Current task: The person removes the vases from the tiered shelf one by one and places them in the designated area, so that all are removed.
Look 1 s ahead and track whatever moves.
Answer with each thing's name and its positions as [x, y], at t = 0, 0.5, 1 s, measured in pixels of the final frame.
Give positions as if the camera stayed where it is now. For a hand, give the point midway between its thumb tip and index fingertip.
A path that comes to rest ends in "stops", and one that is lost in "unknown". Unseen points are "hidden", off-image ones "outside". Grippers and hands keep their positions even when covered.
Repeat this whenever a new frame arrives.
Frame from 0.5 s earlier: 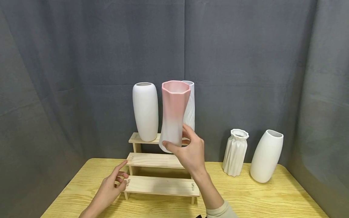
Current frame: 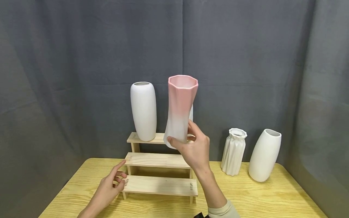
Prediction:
pink and white gradient vase: [179, 111] [192, 107] [203, 105]
right hand: [176, 128] [185, 124] [194, 121]

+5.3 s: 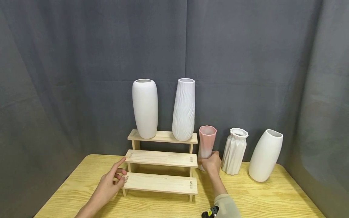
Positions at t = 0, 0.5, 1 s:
right hand: [205, 155] [205, 153] [209, 143]

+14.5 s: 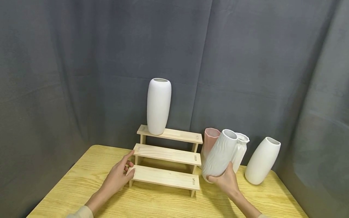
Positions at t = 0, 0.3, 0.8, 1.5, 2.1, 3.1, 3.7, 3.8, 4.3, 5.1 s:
right hand: [213, 165] [212, 166] [211, 167] [212, 167] [219, 165] [219, 163] [210, 163] [208, 162] [201, 163] [192, 156]

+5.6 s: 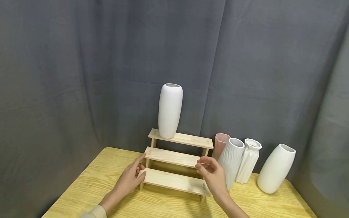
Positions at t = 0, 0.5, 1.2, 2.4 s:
right hand: [198, 159] [189, 154] [179, 140] [170, 120]

